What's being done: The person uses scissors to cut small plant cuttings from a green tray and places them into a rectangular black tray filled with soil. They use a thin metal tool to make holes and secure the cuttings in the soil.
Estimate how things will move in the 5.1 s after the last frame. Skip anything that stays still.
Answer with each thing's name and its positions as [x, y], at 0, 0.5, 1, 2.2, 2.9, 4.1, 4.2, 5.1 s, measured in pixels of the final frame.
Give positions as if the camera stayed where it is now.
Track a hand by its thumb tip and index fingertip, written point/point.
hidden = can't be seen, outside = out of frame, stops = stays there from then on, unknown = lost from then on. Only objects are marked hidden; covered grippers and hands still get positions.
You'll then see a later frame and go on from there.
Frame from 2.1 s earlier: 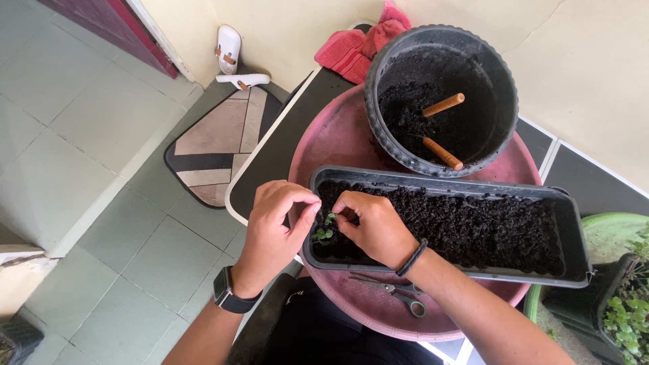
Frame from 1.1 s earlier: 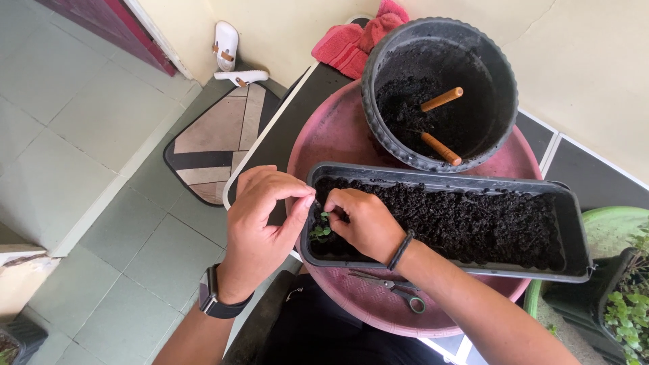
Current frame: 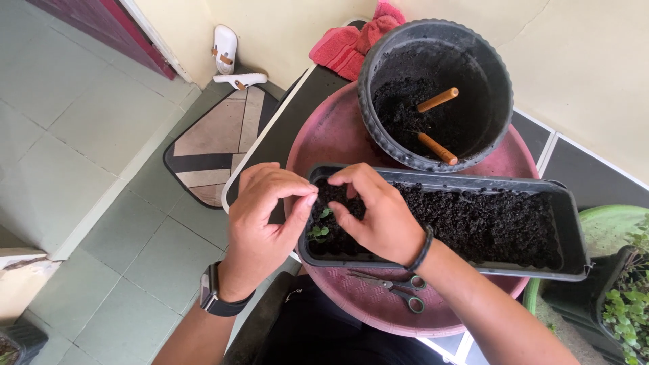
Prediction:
thin metal tool: hidden [374, 197] [376, 201] [374, 206] [364, 211] [365, 195] [359, 195] [320, 196]
left hand: [313, 192]/[316, 194] [330, 208]/[337, 199] [318, 232]/[323, 224] [323, 229]/[311, 235] [310, 208]/[314, 206] [315, 207]/[323, 192] [314, 208]/[322, 191] [308, 206]/[316, 175]
right hand: [335, 203]/[332, 184] [386, 194]/[381, 189] [379, 200]/[380, 197] [384, 208]/[377, 205] [381, 210]/[375, 210] [375, 195]/[370, 191] [365, 194]/[358, 189] [324, 195]/[325, 199]

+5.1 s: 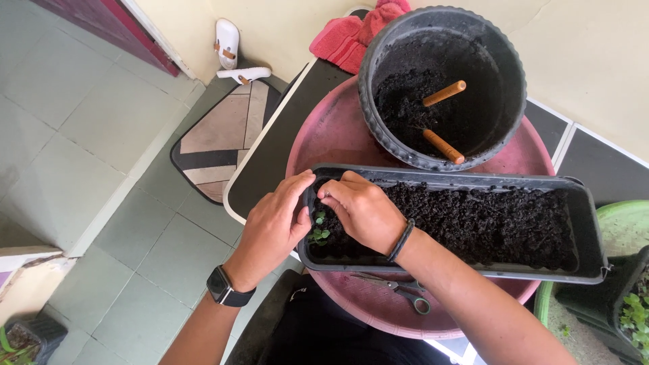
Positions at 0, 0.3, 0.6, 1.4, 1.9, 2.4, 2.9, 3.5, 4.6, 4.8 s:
scissors with dark handles: [396, 287] [396, 287] [396, 287] [396, 287] [396, 287] [396, 287] [396, 287] [396, 287] [417, 290] [460, 329]
left hand: [307, 208]/[314, 177] [307, 208]/[315, 177] [307, 209]/[316, 182] [305, 209]/[317, 185] [308, 207]/[316, 182] [435, 302]/[405, 304] [464, 290]/[453, 295] [455, 327]/[453, 335] [399, 302]/[429, 291] [444, 340]/[479, 336]
right hand: [324, 197]/[325, 201] [324, 197]/[324, 200] [323, 200]/[324, 205] [328, 197]/[325, 203] [317, 200]/[310, 188] outside/[328, 355] outside/[459, 348] [535, 356]/[531, 348] outside/[510, 360] outside/[495, 356]

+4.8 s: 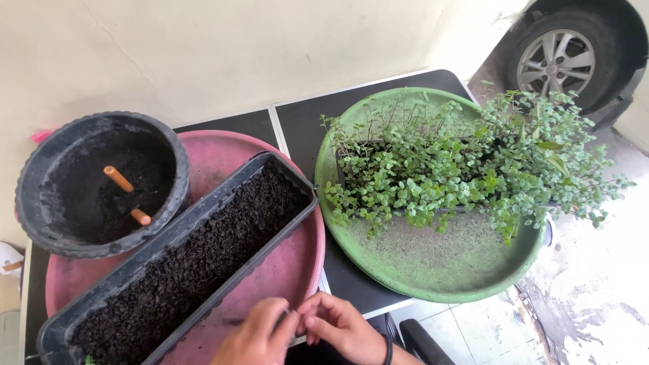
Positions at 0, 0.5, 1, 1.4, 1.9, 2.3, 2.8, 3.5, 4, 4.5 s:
scissors with dark handles: [266, 323] [311, 326] [395, 273] [538, 196] [506, 170] [503, 148] [447, 108] [399, 123] stops
small leafy plant cutting: hidden hidden hidden hidden hidden [366, 139] [350, 131] [347, 126] stops
left hand: [283, 336]/[294, 309] [350, 363]/[368, 345] [347, 262]/[337, 277] [372, 124]/[348, 138] [372, 139]/[375, 134] [375, 140]/[370, 140] [359, 137]/[356, 146] [353, 132]/[350, 137] stops
right hand: [306, 321]/[301, 316] [349, 342]/[325, 327] [400, 326]/[380, 284] [509, 264]/[521, 208] [488, 232]/[500, 180] [492, 211]/[505, 153] [476, 145]/[458, 116] [433, 138]/[415, 130] [429, 136]/[415, 131] [427, 135]/[415, 130]

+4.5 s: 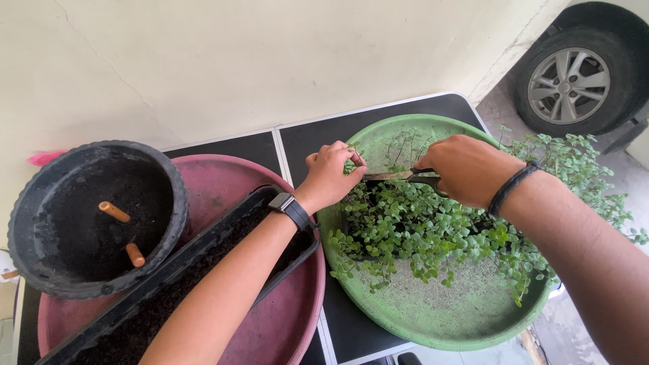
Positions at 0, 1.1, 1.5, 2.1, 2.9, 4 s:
scissors with dark handles: [407, 175] [410, 177] [406, 179] [406, 181] [403, 181] outside
small leafy plant cutting: [354, 160] [355, 160] [355, 161] [356, 163] [361, 162] [95, 324]
left hand: [362, 169]/[358, 172] [361, 170]/[358, 171] [363, 170]/[360, 171] [364, 172]/[362, 173] [368, 173]/[365, 175] [105, 337]/[115, 324]
right hand: [436, 184]/[424, 176] [443, 185]/[431, 175] [437, 186]/[422, 175] [436, 189]/[430, 181] [439, 175]/[440, 181] outside

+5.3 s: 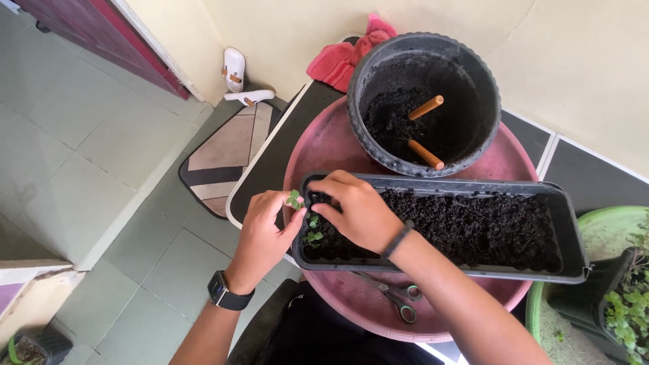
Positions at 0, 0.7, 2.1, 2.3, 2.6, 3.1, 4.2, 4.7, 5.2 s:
thin metal tool: [311, 194] [317, 208] [329, 199] [326, 197] [337, 194] [332, 202] [348, 211] stops
small leafy plant cutting: [295, 201] [293, 213] [312, 203] [315, 201] [315, 201] [314, 198] [322, 184] stops
left hand: [304, 209]/[300, 205] [302, 213]/[301, 209] [311, 209]/[309, 207] [313, 208]/[313, 205] [313, 206]/[312, 205] [313, 202]/[312, 204] [315, 214]/[314, 196] [322, 193]/[326, 186] [316, 186]/[323, 179]
right hand: [315, 206]/[310, 189] [320, 207]/[318, 212] [333, 198]/[326, 198] [329, 195]/[324, 197] [340, 192]/[336, 196] [340, 197]/[331, 199] [360, 209]/[349, 210] stops

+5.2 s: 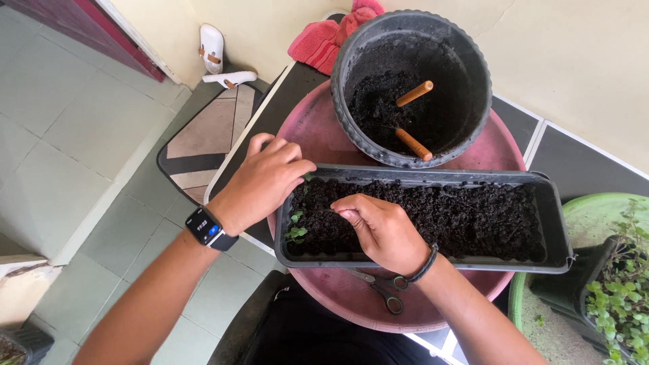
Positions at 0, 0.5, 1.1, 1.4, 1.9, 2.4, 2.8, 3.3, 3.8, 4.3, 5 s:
thin metal tool: [333, 210] [332, 210] [332, 210] [333, 210] [335, 208] [337, 209] [327, 210] [346, 206] [348, 207] [337, 200] [338, 194]
small leafy plant cutting: [307, 177] hidden hidden hidden hidden hidden hidden hidden hidden [302, 204] [301, 207]
left hand: [299, 179]/[307, 172] [303, 188]/[300, 190] [300, 202]/[306, 199] [297, 207]/[310, 193] [294, 201]/[308, 188] [292, 192]/[309, 185] [296, 196]/[313, 192] [296, 197]/[315, 190] [295, 197]/[313, 190] [293, 200]/[303, 186] [281, 210]/[290, 211]
right hand: [344, 208]/[333, 210] [343, 207]/[331, 207] [343, 207]/[333, 207] [344, 206]/[334, 207] [347, 206]/[337, 207] [352, 208]/[339, 207] [336, 209]/[323, 209] [355, 207]/[345, 205] [354, 205]/[343, 205] [354, 203]/[341, 201] [353, 193]/[337, 189]

